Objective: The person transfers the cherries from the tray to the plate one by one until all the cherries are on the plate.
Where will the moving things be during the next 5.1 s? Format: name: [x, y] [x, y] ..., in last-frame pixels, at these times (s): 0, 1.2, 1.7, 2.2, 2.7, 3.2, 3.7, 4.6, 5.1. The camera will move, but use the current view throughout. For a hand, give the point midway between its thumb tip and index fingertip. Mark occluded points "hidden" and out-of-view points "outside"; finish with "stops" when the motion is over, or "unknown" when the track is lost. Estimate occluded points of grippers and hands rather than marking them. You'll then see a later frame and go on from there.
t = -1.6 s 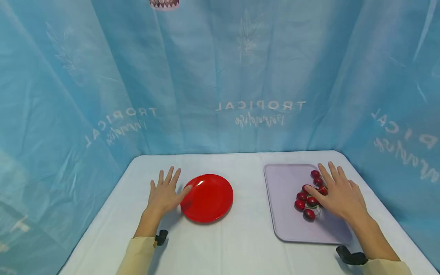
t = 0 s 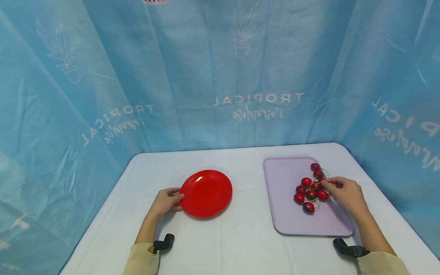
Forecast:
pair of red cherries joined at the stem: [311, 184] [308, 183] [294, 181] [282, 182] [266, 180] [253, 181] [240, 183] [222, 184] [215, 188]
right hand: [326, 182] [321, 179] [305, 174] [290, 175] [274, 173] [261, 174] [246, 176] [229, 177] [222, 181]

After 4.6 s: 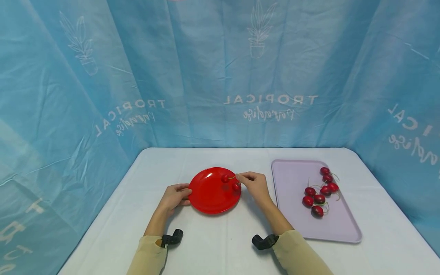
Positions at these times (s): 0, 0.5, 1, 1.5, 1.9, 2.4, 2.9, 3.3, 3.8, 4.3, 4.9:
pair of red cherries joined at the stem: [231, 183] [224, 186] [221, 194] stops
right hand: [238, 176] [231, 179] [229, 186] [229, 186] [230, 185] [237, 184] [248, 182] [259, 185] [272, 186] [284, 188] [303, 188]

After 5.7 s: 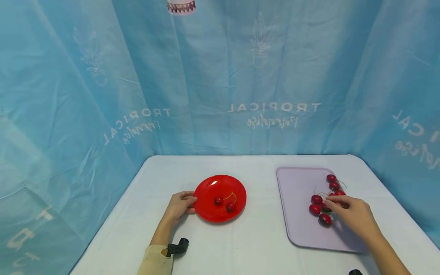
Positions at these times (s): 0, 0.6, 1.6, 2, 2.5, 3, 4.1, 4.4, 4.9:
pair of red cherries joined at the stem: [320, 215] [320, 215] [319, 214] [320, 215] [318, 210] [311, 205] [282, 194] [272, 194] [264, 191]
right hand: [328, 200] [338, 207] [337, 215] [337, 214] [335, 209] [327, 203] [297, 190] [287, 190] [278, 188]

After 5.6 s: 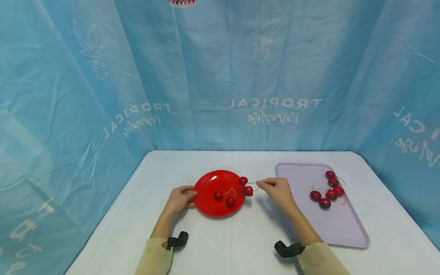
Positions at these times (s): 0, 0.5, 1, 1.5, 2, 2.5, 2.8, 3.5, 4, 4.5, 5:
pair of red cherries joined at the stem: [246, 186] [232, 187] [225, 192] stops
right hand: [258, 183] [245, 186] [236, 190] [234, 193] [242, 187] [250, 186] [257, 184] [274, 182] [284, 181] [297, 179] [314, 176]

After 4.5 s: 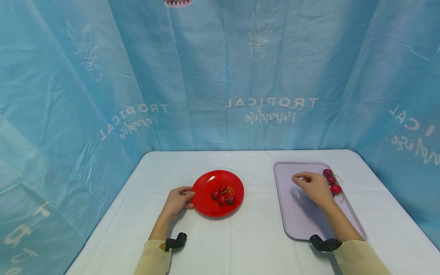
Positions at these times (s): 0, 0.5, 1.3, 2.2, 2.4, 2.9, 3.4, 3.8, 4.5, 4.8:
right hand: [295, 178] [312, 174] [315, 181] [310, 182] [306, 182] [302, 184] [300, 187] stops

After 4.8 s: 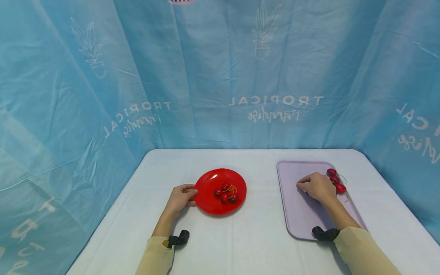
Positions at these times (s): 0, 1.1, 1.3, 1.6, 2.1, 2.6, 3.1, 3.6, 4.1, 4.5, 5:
single dark red cherry: hidden [284, 183] [281, 180] [274, 180] [261, 179] [250, 178] [241, 180] [237, 184] [232, 188] stops
right hand: [300, 186] [293, 170] [291, 169] [285, 168] [270, 168] [260, 168] [250, 169] [246, 174] [243, 178] [248, 176] [256, 176]

